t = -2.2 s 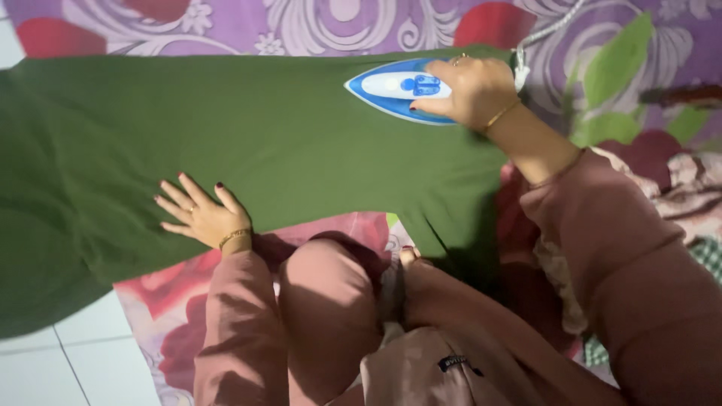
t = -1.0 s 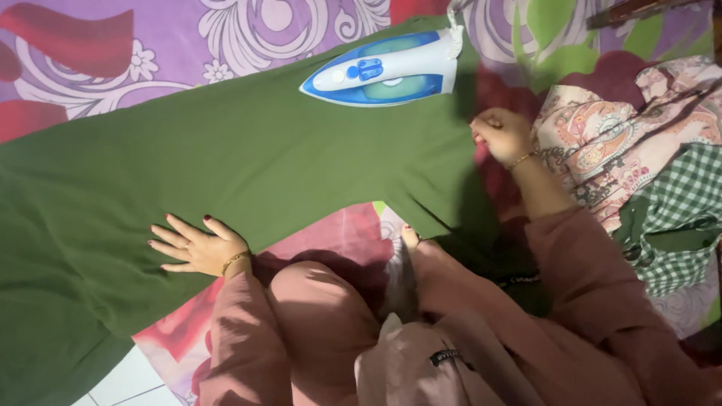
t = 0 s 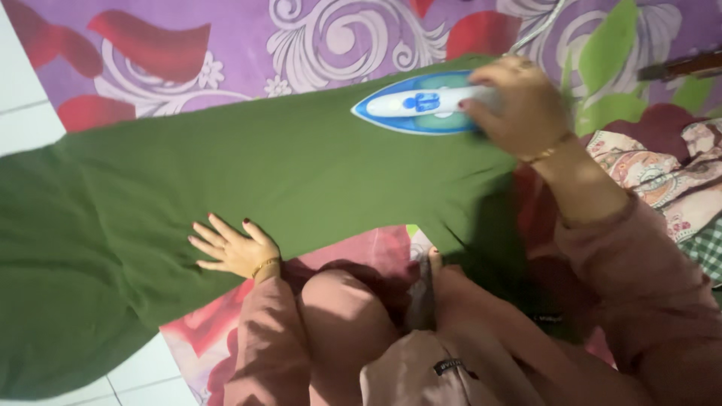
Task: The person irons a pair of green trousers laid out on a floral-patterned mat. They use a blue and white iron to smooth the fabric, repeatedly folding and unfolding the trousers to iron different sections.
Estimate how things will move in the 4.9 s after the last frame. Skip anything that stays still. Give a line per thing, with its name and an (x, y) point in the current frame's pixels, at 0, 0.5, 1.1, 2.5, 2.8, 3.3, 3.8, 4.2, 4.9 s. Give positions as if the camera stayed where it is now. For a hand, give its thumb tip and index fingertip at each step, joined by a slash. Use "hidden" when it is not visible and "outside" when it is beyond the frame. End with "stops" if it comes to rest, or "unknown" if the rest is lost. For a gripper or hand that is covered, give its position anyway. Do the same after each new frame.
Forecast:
blue and white iron: (434, 103) (432, 107) (440, 166) (503, 106) (411, 123) (372, 132) (420, 113) (422, 117) (500, 94)
right hand: (464, 104)/(476, 87) (406, 124)/(430, 100) (416, 201)/(436, 175) (484, 105)/(519, 96) (385, 140)/(412, 113) (369, 160)/(377, 126) (410, 132)/(435, 102) (409, 133)/(441, 113) (499, 96)/(522, 90)

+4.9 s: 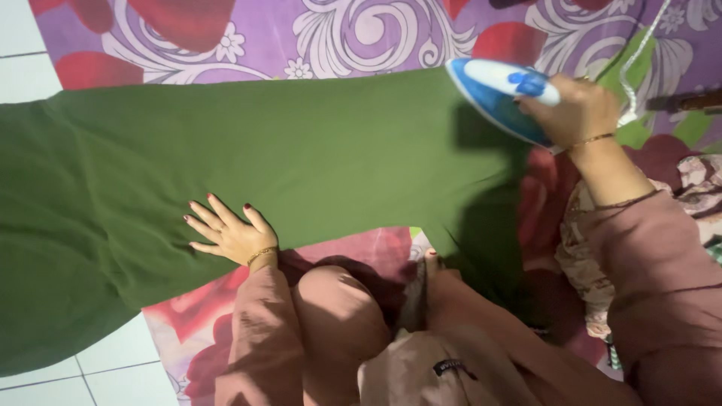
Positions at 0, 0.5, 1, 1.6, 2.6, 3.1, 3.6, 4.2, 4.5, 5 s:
blue and white iron: (521, 99) (561, 101) (411, 188) (424, 173) (543, 145) (436, 187) (442, 183) (448, 171) (483, 132) (534, 114)
right hand: (522, 101)/(545, 97) (572, 104)/(589, 99) (408, 227)/(418, 194) (387, 217)/(406, 191) (506, 164)/(537, 138) (417, 245)/(429, 212) (435, 231)/(439, 192) (429, 194)/(457, 167) (468, 139)/(509, 129) (526, 113)/(558, 110)

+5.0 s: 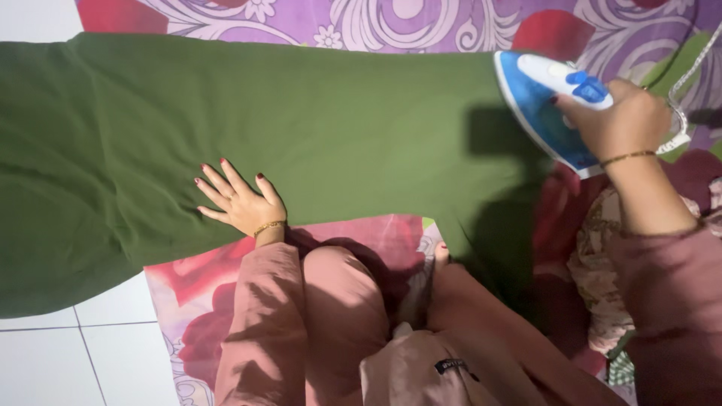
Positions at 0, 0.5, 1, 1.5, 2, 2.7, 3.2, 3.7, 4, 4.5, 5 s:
blue and white iron: (564, 107) (396, 168) (414, 93) (448, 76) (406, 72) (391, 65) (505, 75) (402, 145) (365, 150) (359, 165) (350, 166)
left hand: (261, 177)/(222, 160) (259, 175)/(203, 167) (270, 193)/(222, 177) (210, 210)/(173, 236) (209, 210)/(169, 239) (209, 212)/(171, 242) (208, 212)/(172, 241) (207, 210)/(171, 239) (211, 212)/(173, 241) stops
right hand: (557, 105)/(589, 106) (387, 207)/(398, 172) (398, 96)/(434, 79) (446, 78)/(469, 65) (405, 79)/(429, 62) (390, 72)/(420, 57) (509, 78)/(531, 68) (415, 167)/(419, 138) (368, 179)/(381, 152) (369, 191)/(372, 162) (354, 185)/(365, 160)

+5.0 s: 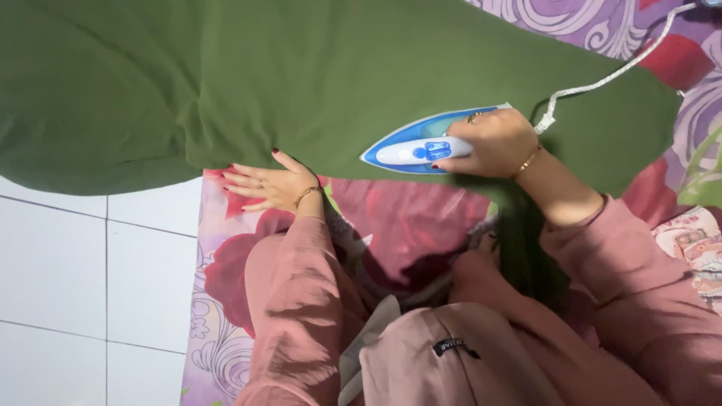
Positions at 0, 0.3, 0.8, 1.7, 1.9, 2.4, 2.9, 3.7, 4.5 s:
blue and white iron: (438, 143) (439, 142) (435, 142) (433, 131) (438, 123) (449, 118) (442, 111) (488, 45) (591, 54)
green trousers: (310, 88) (310, 88) (310, 74) (301, 69) (300, 68) (303, 71) (304, 73) (315, 69) (330, 64)
left hand: (274, 150)/(229, 167) (278, 152)/(234, 165) (322, 154)/(322, 155) (316, 152)/(314, 147) (316, 152)/(313, 149) (379, 162)/(379, 168) (395, 159)/(397, 162) stops
right hand: (437, 165)/(456, 141) (436, 164)/(453, 142) (438, 168)/(451, 144) (427, 146)/(453, 126) (431, 136)/(460, 116) (440, 130)/(467, 110) (435, 127)/(469, 106) (486, 50)/(525, 33) (594, 50)/(634, 45)

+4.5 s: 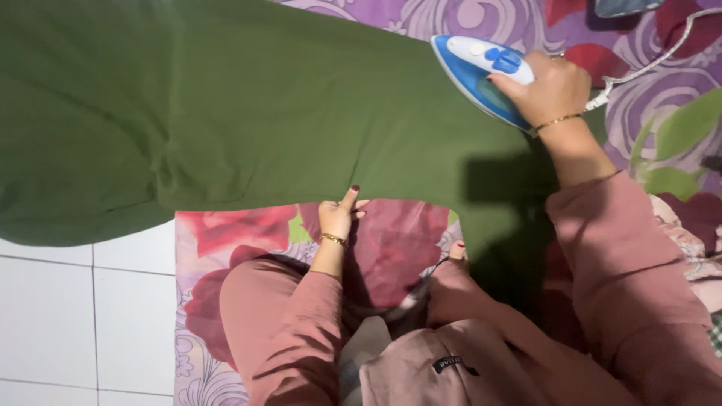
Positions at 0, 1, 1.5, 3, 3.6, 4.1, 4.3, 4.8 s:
blue and white iron: (501, 81) (707, 78) (674, 92) stops
green trousers: (276, 111) (294, 112) (287, 115) (292, 119) (299, 122) (330, 141) (353, 150) (352, 153)
left hand: (353, 189)/(356, 192) (348, 188)/(348, 190) (351, 186)/(354, 195) (374, 195)/(370, 192) (374, 197)/(373, 196) (414, 218)/(411, 220) (446, 235)/(444, 234) (391, 230)/(397, 230)
right hand: (495, 79)/(525, 73) (703, 111)/outside (540, 195)/(567, 190) (575, 194)/(588, 197) (566, 141)/(580, 136) (652, 168)/(673, 158) (685, 194)/(705, 181) (685, 203)/(695, 202)

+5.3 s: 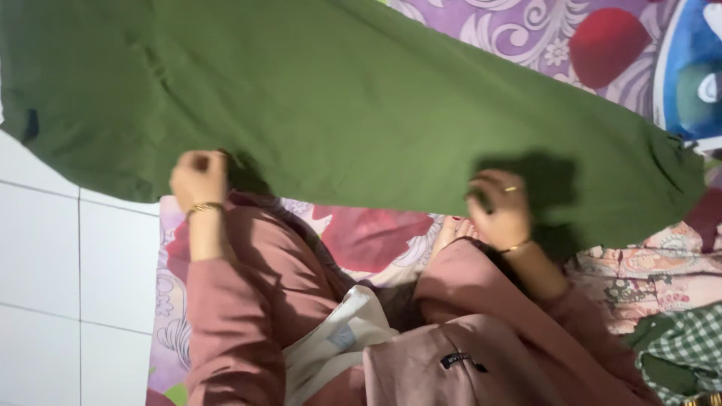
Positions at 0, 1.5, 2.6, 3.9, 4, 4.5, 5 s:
green trousers: (333, 113) (323, 117) (332, 116) (278, 114) (282, 113) (323, 117) (367, 117)
left hand: (217, 152)/(210, 158) (174, 174)/(183, 165) (124, 168)/(136, 151) outside outside (156, 191)/(162, 195) (264, 140)/(222, 121)
right hand: (472, 198)/(476, 186) (422, 222)/(427, 214) (429, 219)/(431, 212) (441, 228)/(446, 221) (439, 227)/(443, 221) (444, 210)/(447, 199) (483, 161)/(494, 133)

